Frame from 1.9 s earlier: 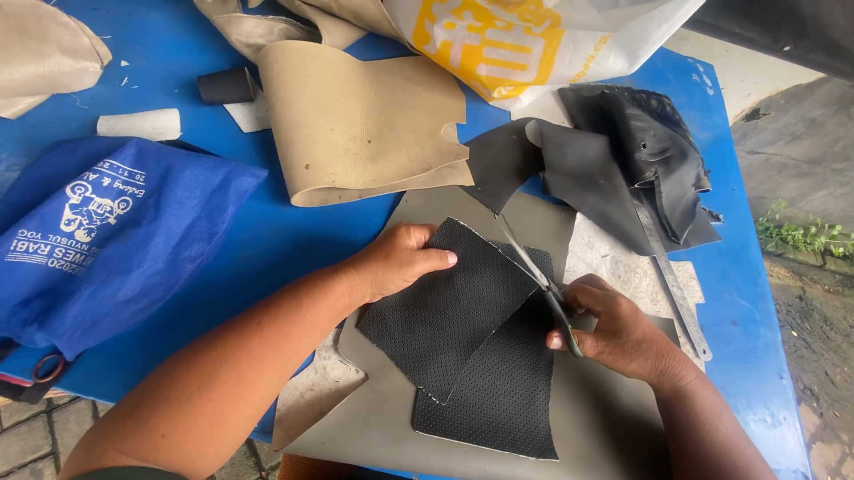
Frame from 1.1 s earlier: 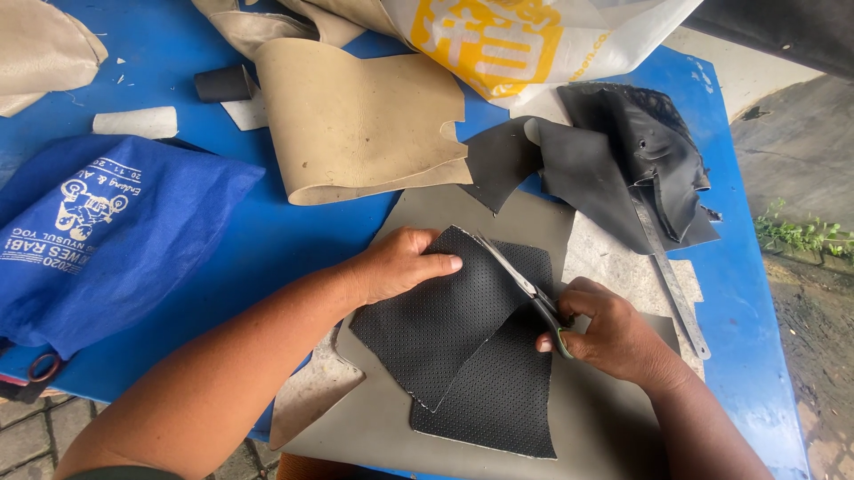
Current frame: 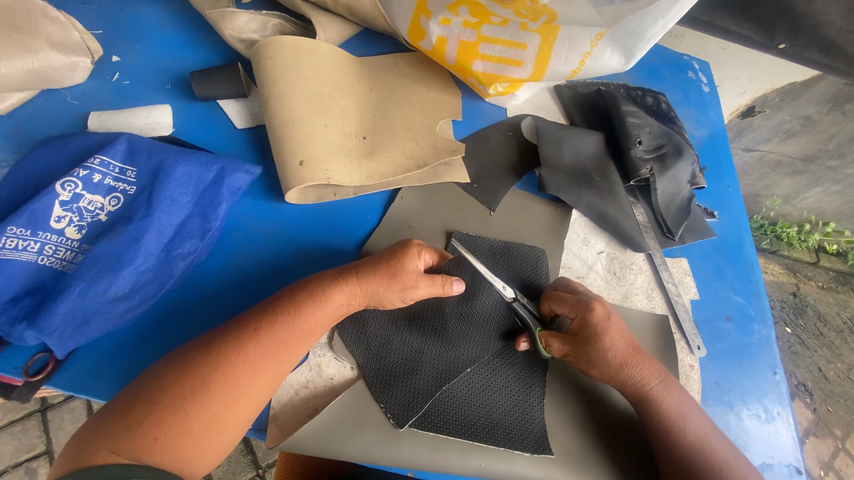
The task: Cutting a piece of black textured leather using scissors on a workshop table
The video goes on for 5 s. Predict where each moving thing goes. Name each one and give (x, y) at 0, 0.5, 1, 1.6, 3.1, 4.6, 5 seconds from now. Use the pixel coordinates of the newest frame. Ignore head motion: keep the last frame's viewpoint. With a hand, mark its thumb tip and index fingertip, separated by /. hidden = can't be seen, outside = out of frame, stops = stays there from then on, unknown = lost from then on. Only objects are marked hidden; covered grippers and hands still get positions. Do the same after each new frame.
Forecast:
black textured leather piece: (424, 333) (423, 334) (454, 294) (453, 283) (461, 277) (468, 306) (470, 310)
scissors with black and green handles: (507, 292) (505, 292) (537, 273) (544, 270) (526, 274) (513, 279) (514, 280)
left hand: (463, 286)/(471, 278) (460, 286)/(468, 278) (444, 241)/(455, 229) (425, 245)/(440, 209) (438, 251)/(445, 236) (454, 271)/(468, 261) (455, 275)/(466, 264)
right hand: (518, 343)/(546, 327) (515, 341)/(545, 324) (528, 332)/(552, 309) (529, 326)/(537, 301) (529, 335)/(550, 312) (517, 338)/(551, 320) (518, 339)/(550, 320)

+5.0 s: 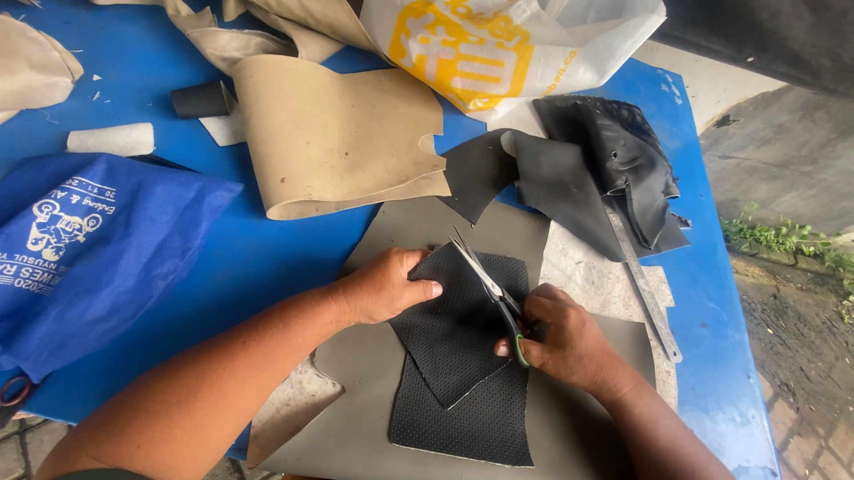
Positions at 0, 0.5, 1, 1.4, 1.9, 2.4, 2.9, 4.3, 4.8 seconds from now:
black textured leather piece: (452, 323) (451, 325) (450, 325) (446, 311) (447, 319) (448, 322) (449, 327) (440, 333) (415, 336)
scissors with black and green handles: (495, 292) (493, 290) (493, 288) (499, 292) (496, 291) (495, 293) (495, 294) (512, 278) (524, 271)
left hand: (437, 288)/(448, 277) (437, 288)/(449, 276) (438, 286)/(450, 274) (432, 275)/(442, 261) (437, 283)/(450, 267) (439, 283)/(449, 269) (437, 292)/(445, 287) (406, 272)/(410, 249) (435, 302)/(423, 294)
right hand: (500, 350)/(531, 330) (494, 347)/(526, 331) (497, 338)/(526, 330) (503, 352)/(531, 328) (501, 345)/(531, 332) (500, 350)/(528, 332) (503, 354)/(535, 334) (507, 335)/(533, 326) (509, 328)/(531, 320)

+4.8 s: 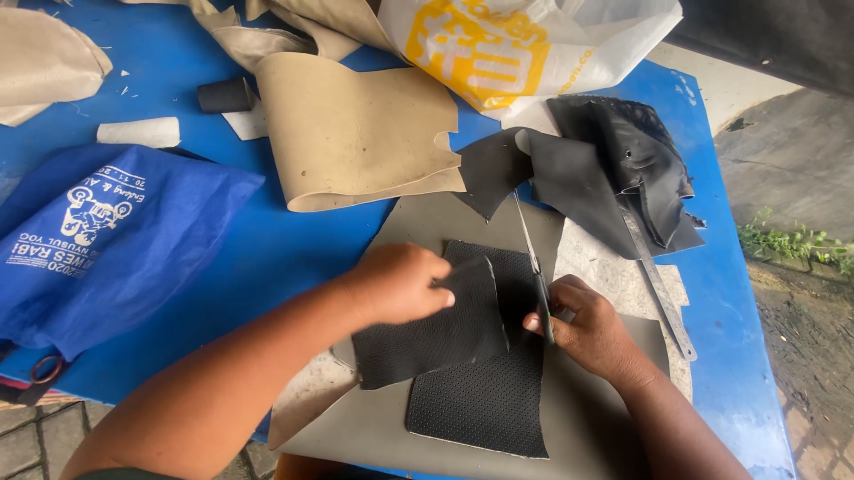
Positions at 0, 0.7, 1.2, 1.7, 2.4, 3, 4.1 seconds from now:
scissors with black and green handles: (536, 267) (510, 292) (509, 293) (505, 292) (511, 286) (507, 292) (518, 299)
left hand: (449, 294)/(437, 286) (454, 277)/(426, 288) (458, 272)/(436, 288) (461, 275)/(450, 292) (461, 281)/(425, 293) (456, 273)/(448, 293) (447, 280)/(455, 276)
right hand: (521, 322)/(543, 315) (517, 352)/(541, 326) (517, 353)/(542, 330) (511, 349)/(548, 332) (515, 340)/(545, 330) (512, 351)/(540, 331) (527, 357)/(554, 337)

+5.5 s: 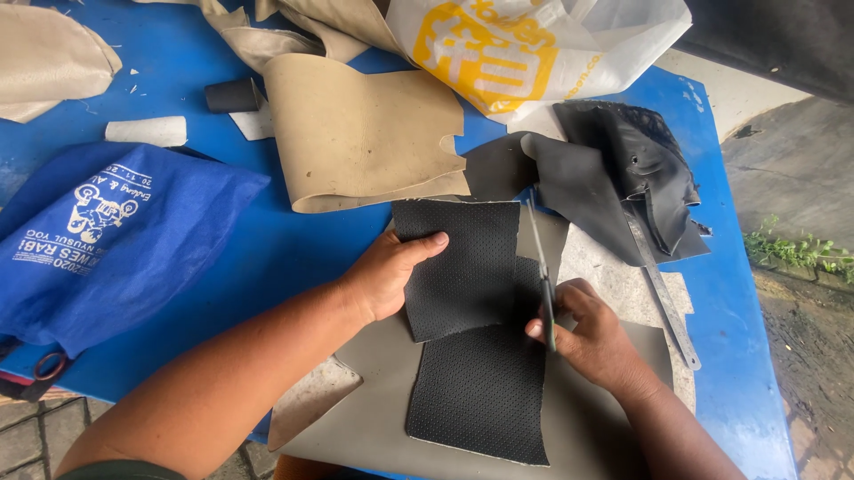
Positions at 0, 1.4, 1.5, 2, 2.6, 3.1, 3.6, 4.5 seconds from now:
black textured leather piece: (459, 268) (473, 281) (472, 281) (437, 273) (411, 301) (416, 313) (420, 338) (483, 293)
scissors with black and green handles: (544, 272) (545, 271) (546, 271) (547, 293) (518, 312) (513, 314) (510, 316) (549, 274)
left hand: (455, 232)/(460, 228) (463, 255)/(472, 253) (462, 254)/(471, 252) (438, 252)/(450, 238) (426, 270)/(435, 272) (434, 286)/(443, 285) (443, 311)/(446, 315) (472, 267)/(482, 253)
right hand: (529, 328)/(545, 315) (526, 325)/(538, 320) (527, 330)/(537, 322) (539, 348)/(550, 337) (531, 367)/(570, 352) (524, 369)/(562, 354) (522, 377)/(547, 359) (537, 333)/(544, 327)

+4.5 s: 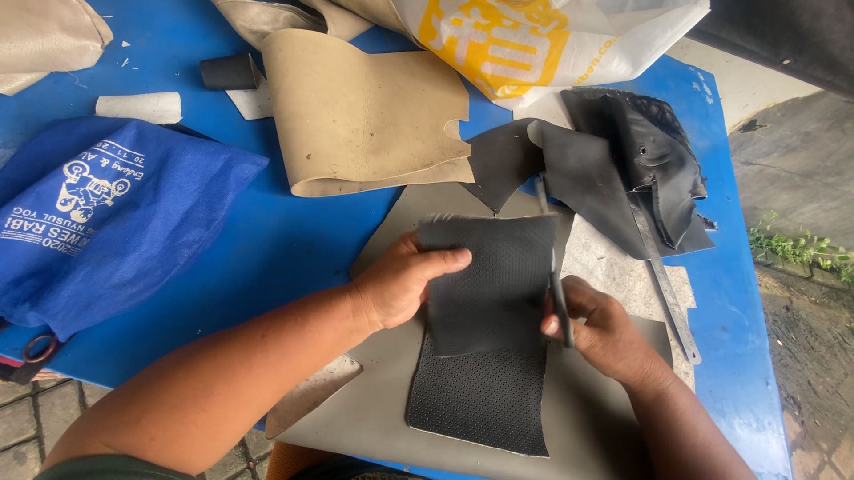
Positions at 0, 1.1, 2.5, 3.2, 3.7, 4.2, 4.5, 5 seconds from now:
black textured leather piece: (486, 284) (452, 326) (463, 304) (462, 308) (461, 309) (464, 317) (469, 324) (469, 332)
scissors with black and green handles: (552, 267) (539, 262) (549, 304) (529, 297) (512, 282) (515, 285) (515, 295) (515, 303)
left hand: (475, 258)/(486, 244) (432, 290)/(473, 267) (446, 272)/(460, 249) (460, 269)/(464, 252) (466, 260)/(470, 255) (473, 262)/(480, 258) (480, 275)/(486, 277) (479, 289)/(486, 289)
right hand: (538, 326)/(546, 320) (533, 313)/(550, 301) (563, 361)/(581, 332) (546, 352)/(562, 329) (524, 336)/(549, 312) (525, 326)/(549, 313) (518, 346)/(547, 320) (523, 353)/(555, 326)

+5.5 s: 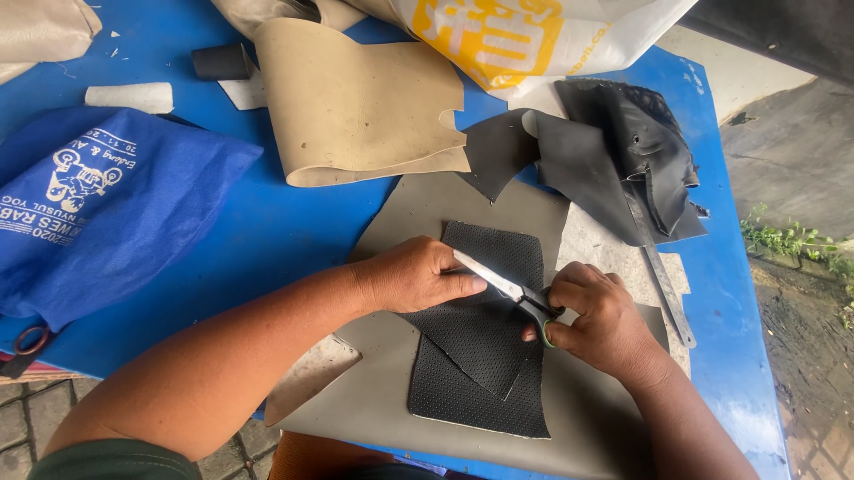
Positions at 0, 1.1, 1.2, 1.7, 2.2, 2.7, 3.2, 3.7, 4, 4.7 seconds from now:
black textured leather piece: (470, 323) (448, 265) (447, 264) (443, 264) (443, 265) (446, 268) (451, 279) (456, 293) (458, 297) (458, 311)
scissors with black and green handles: (515, 292) (554, 288) (551, 291) (545, 284) (542, 286) (538, 285) (530, 285) (527, 287) (525, 288) (514, 296)
left hand: (479, 279)/(484, 283) (428, 228)/(439, 213) (427, 226)/(439, 209) (429, 230)/(437, 212) (428, 229)/(435, 214) (431, 229)/(438, 219) (440, 241)/(448, 227) (452, 250)/(459, 242) (468, 246)/(470, 245) (478, 271)/(484, 260)
right hand: (527, 331)/(559, 314) (561, 344)/(581, 322) (559, 349)/(579, 323) (558, 341)/(577, 315) (554, 339)/(578, 319) (552, 337)/(578, 323) (544, 335)/(572, 322) (535, 344)/(563, 323) (532, 336)/(560, 323) (520, 351)/(555, 325)

